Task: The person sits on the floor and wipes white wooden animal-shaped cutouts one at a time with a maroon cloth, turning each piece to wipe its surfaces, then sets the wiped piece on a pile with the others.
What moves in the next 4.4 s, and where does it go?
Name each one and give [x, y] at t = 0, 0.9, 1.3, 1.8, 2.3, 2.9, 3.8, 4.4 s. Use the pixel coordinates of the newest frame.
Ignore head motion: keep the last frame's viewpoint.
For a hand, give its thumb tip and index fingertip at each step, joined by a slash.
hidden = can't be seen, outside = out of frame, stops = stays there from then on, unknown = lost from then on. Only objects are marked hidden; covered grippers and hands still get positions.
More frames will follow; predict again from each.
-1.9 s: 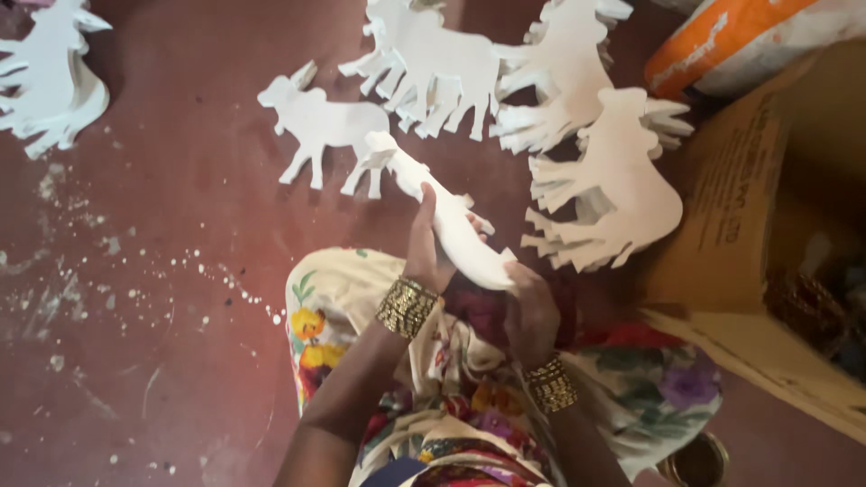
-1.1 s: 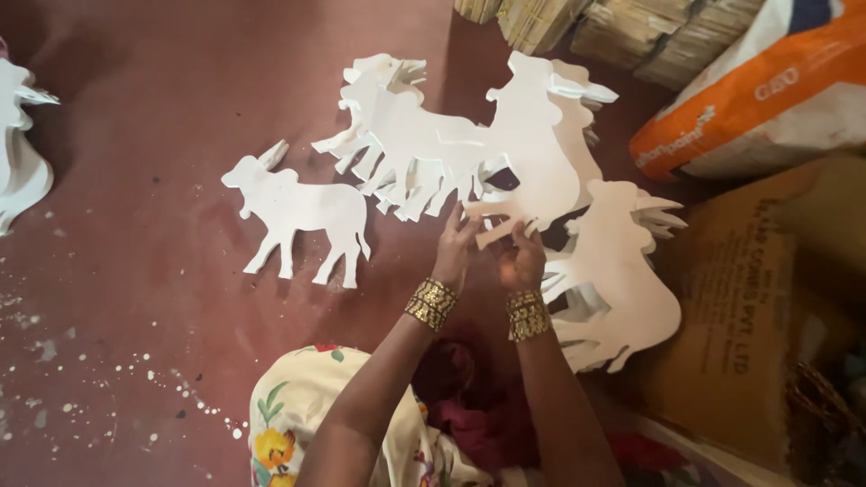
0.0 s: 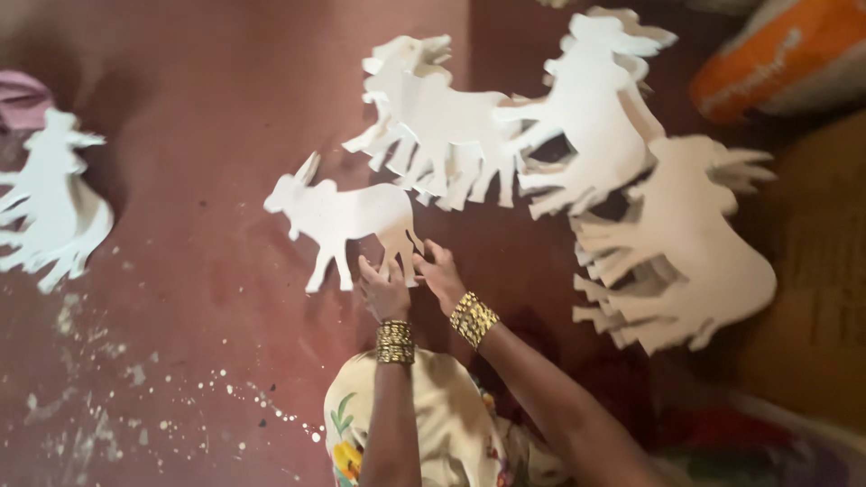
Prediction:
white wooden cow cutout: [349, 216] [503, 346] [458, 314] [506, 404] [496, 412] [612, 458] [539, 471] [557, 447]
maroon cloth: [534, 365] [534, 365] [539, 372] [623, 421] [580, 409] outside [603, 435] [599, 419]
left hand: [392, 258]/[358, 255] [488, 380]/[531, 365] [399, 457]/[455, 409] [426, 447]/[491, 445] [457, 464]/[480, 456] outside outside outside/[551, 481]
right hand: [412, 248]/[421, 236] outside/[540, 483] [586, 457]/[594, 401] outside [570, 444]/[610, 416] outside [608, 453]/[613, 435] [613, 409]/[615, 394]

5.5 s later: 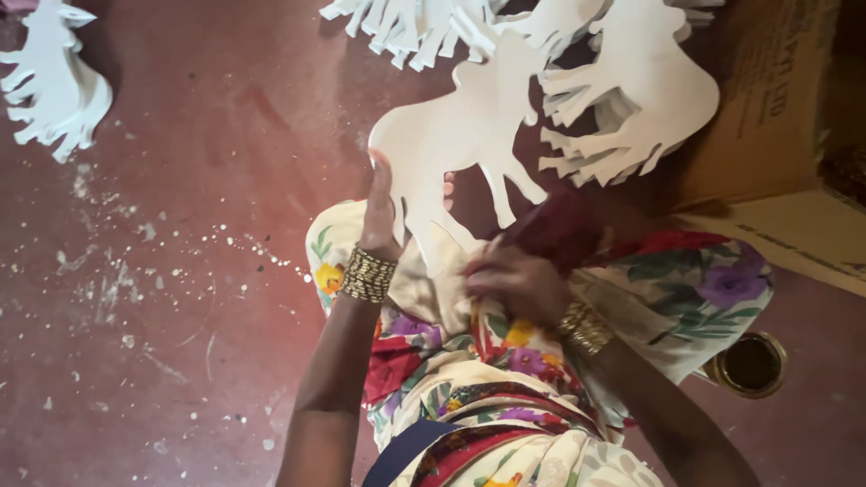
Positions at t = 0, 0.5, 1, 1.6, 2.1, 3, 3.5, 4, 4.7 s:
white wooden cow cutout: [453, 133] [467, 163] [536, 183] [450, 242] [444, 260] [488, 232] [481, 240] [471, 256] [448, 186]
maroon cloth: [555, 233] [560, 199] [508, 241] [546, 230] [524, 240] [525, 255] [543, 237] [540, 213] [553, 212]
left hand: [376, 150]/[441, 160] [388, 193]/[443, 199] [430, 162]/[456, 146] [445, 182]/[462, 190] [408, 202]/[428, 238] [465, 194]/[506, 214] [503, 279]/[480, 198] [467, 291]/[474, 204] [331, 175]/[377, 115]
right hand: [481, 292]/[469, 278] [504, 198]/[509, 181] [532, 240]/[534, 212] [481, 269]/[479, 220] [470, 214]/[477, 201] [475, 298]/[468, 280] [546, 228]/[566, 204] [521, 207]/[510, 183] [555, 173]/[543, 147]

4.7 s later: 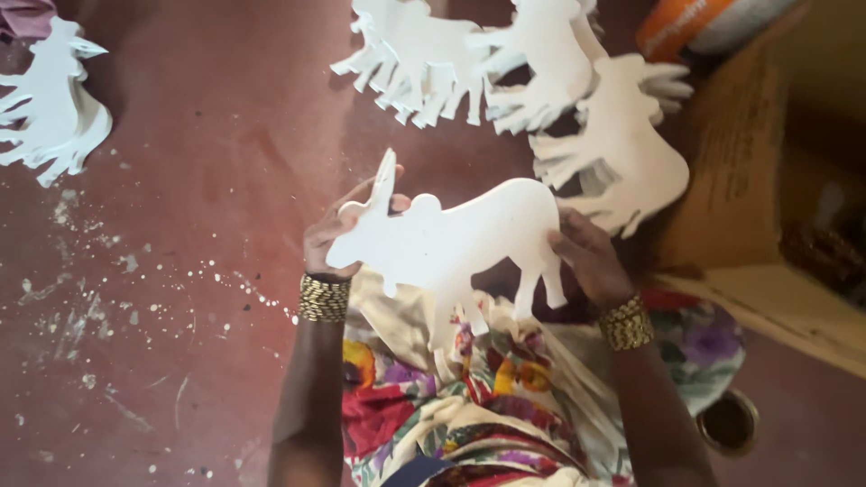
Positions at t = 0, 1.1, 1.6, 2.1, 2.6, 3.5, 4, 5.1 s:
white wooden cow cutout: [453, 241] [349, 143] stops
white wooden cow cutout: [629, 146] [629, 146] [629, 146] [616, 143] [613, 148] [419, 236] [463, 146] [467, 211]
maroon cloth: [534, 281] [534, 281] [534, 281] [534, 281] [534, 281] [534, 281] [534, 281] [511, 154]
left hand: [349, 226]/[392, 172] [353, 205]/[353, 204] [378, 186]/[347, 191] [435, 216]/[404, 198] [449, 223]/[422, 203] [423, 192]/[393, 146] [474, 134]/[443, 58] [496, 136]/[495, 129]
right hand: [551, 234]/[540, 210] [390, 148]/[391, 141] [596, 156]/[623, 131] [628, 169]/[694, 128] [636, 171]/[646, 164] [434, 343]/[433, 314] [441, 247]/[442, 228] [497, 180]/[505, 169]

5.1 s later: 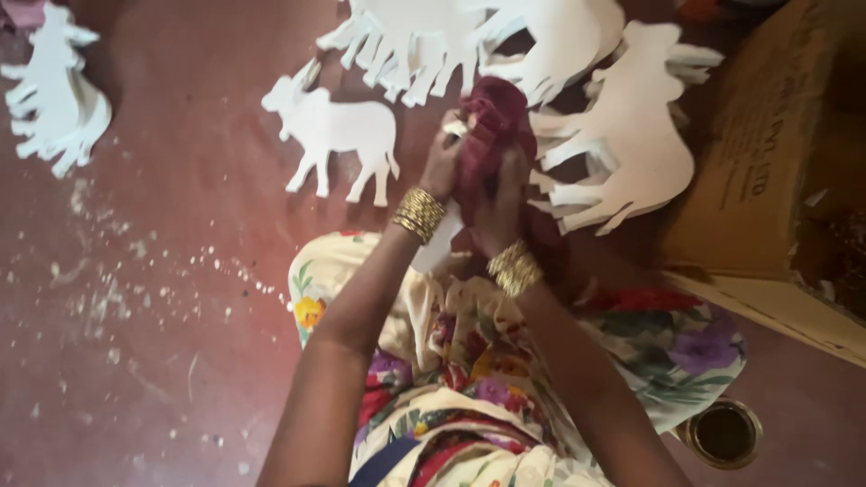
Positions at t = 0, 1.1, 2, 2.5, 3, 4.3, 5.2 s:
white wooden cow cutout: [451, 203] [488, 202] [473, 205] [471, 197] [458, 193] [406, 177] [453, 242]
maroon cloth: [497, 142] [538, 190] [517, 186] [537, 177] [498, 214] [492, 290] [566, 277]
left hand: [473, 126]/[474, 117] [517, 186]/[516, 156] [469, 202]/[476, 174] [444, 224]/[456, 211] [436, 204]/[456, 207] [428, 208]/[447, 205] [379, 221]/[424, 217]
right hand: [479, 172]/[490, 158] [537, 213]/[545, 171] [514, 179]/[543, 151] [558, 154]/[591, 137] [480, 186]/[505, 162] [487, 276]/[516, 243] [569, 256]/[562, 207]

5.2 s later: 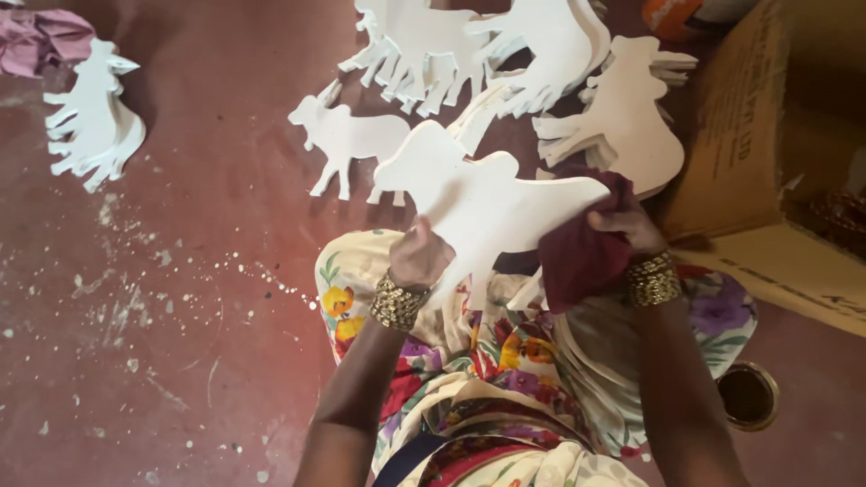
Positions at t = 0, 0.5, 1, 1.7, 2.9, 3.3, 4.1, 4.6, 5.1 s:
white wooden cow cutout: [487, 210] [443, 183] [433, 186] [443, 181] [456, 188] [445, 171] [387, 156] [429, 161] [348, 119]
maroon cloth: [589, 243] [585, 207] [500, 161] [501, 187] [484, 184] [503, 247] [525, 280] [527, 250] [527, 250]
left hand: [413, 203]/[454, 198] [426, 194]/[448, 177] [420, 228]/[413, 196] [463, 227]/[460, 229] [494, 246]/[494, 225] [422, 174]/[456, 164] [337, 164]/[352, 132] [403, 171]/[399, 152] [309, 190]/[333, 169]
right hand: [593, 217]/[581, 180] [621, 141]/[613, 136] [507, 145]/[510, 125] [525, 180]/[513, 151] [501, 187]/[494, 153] [464, 255]/[454, 237] [513, 329]/[497, 300] [495, 210]/[488, 204] [393, 141]/[391, 133]

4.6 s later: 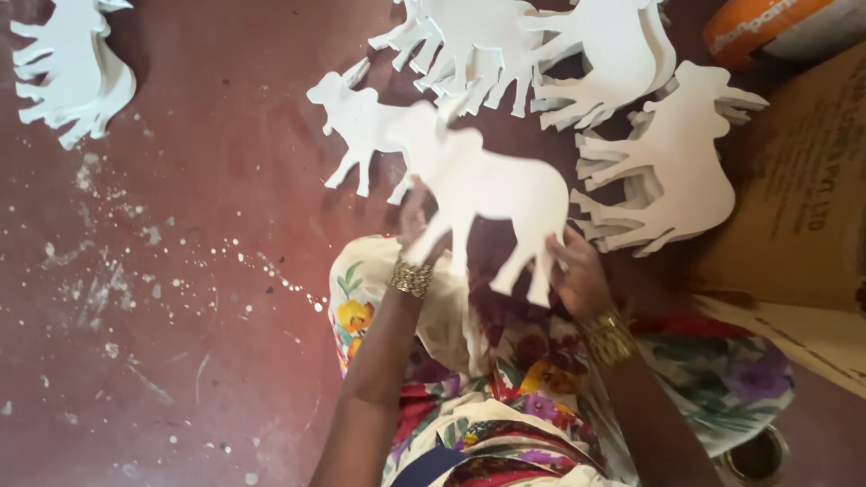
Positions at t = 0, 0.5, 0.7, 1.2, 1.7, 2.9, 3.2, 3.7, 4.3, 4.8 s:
white wooden cow cutout: [484, 187] [384, 114] [377, 119] [376, 122] [381, 129] stops
white wooden cow cutout: [683, 160] [683, 160] [683, 160] [683, 160] [689, 156] [668, 155] [633, 197] [589, 267] [488, 196] [508, 183]
maroon cloth: [521, 318] [521, 318] [521, 318] [521, 318] [521, 318] [521, 318] [521, 318] [521, 318] [521, 318] [554, 286]
left hand: [449, 190]/[441, 162] [330, 186]/[355, 162] [332, 187]/[352, 175] [371, 184]/[354, 191] [534, 193]/[523, 180] [548, 242]/[535, 226] [479, 181]/[502, 140] [568, 303]/[613, 213] [458, 213]/[435, 157] [494, 205]/[485, 159]
right hand: [543, 246]/[534, 234] [429, 143]/[426, 132] [416, 141]/[413, 131] [430, 151]/[432, 132] [632, 169]/[648, 148] [712, 188]/[704, 184] [731, 203]/[716, 188] [678, 233]/[661, 224] [589, 264]/[610, 264] [541, 280]/[572, 277]

